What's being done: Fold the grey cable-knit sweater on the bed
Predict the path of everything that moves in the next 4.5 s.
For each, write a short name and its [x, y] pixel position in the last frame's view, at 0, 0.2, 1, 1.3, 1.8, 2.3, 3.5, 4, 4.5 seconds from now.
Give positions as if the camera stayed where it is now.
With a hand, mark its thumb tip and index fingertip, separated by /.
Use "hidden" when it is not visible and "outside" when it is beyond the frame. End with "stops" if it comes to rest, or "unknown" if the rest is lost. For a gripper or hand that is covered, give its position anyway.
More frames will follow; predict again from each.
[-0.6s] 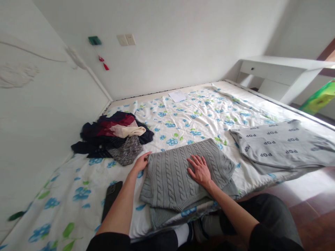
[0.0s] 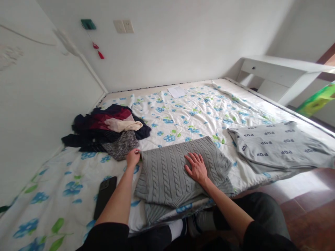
grey cable-knit sweater: [179, 174] [181, 175] [181, 175] [181, 175] [181, 175] [181, 175] [186, 177] stops
left hand: [138, 154]/[140, 152] [144, 150]/[147, 145] [150, 154]/[144, 150] [160, 162]/[156, 154] [160, 163]/[154, 155] [160, 163]/[154, 155] [142, 191]/[136, 184] [156, 205]/[151, 196] [146, 198]/[147, 197]

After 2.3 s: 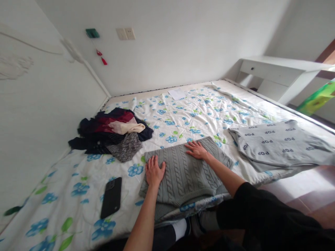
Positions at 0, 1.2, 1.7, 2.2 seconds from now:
left hand: [163, 162]/[157, 156] [147, 190]/[140, 183] [161, 203]/[155, 195] [151, 196]/[151, 195]
right hand: [186, 151]/[185, 145] [225, 170]/[230, 171] [226, 175]/[226, 170] [226, 168]/[225, 169]

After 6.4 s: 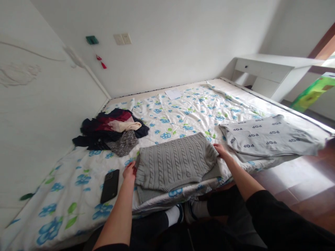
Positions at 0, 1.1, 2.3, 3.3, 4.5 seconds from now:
right hand: [210, 147]/[211, 148] [218, 164]/[218, 160] [201, 181]/[196, 176] [198, 176]/[200, 176] [181, 147]/[181, 141]

